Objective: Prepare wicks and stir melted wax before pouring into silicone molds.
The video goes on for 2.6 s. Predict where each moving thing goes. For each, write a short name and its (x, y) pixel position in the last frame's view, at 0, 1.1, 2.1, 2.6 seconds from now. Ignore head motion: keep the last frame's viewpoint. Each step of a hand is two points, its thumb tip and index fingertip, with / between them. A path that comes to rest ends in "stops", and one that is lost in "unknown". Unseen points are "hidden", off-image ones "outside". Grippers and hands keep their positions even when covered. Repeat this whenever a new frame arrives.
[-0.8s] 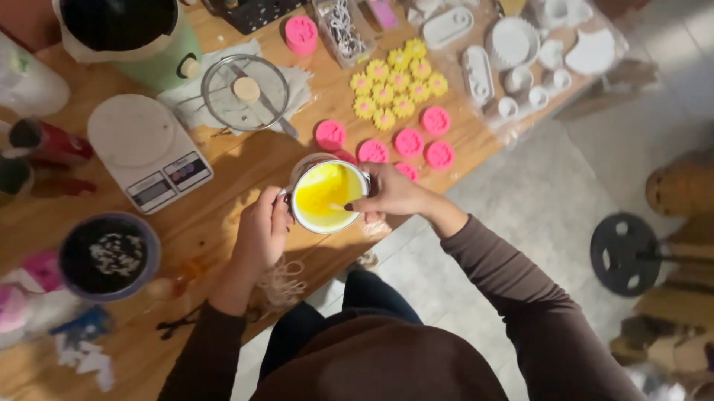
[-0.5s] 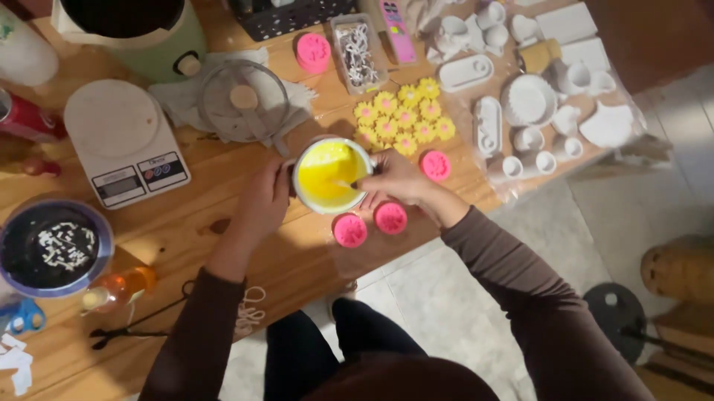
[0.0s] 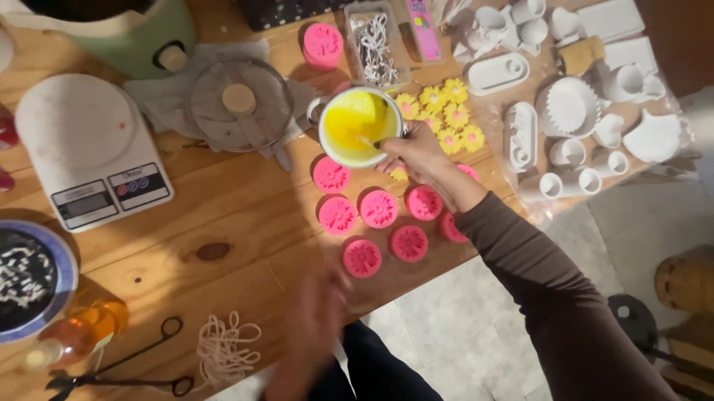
left hand: (333, 291)/(337, 273) (367, 394)/(356, 383) stops

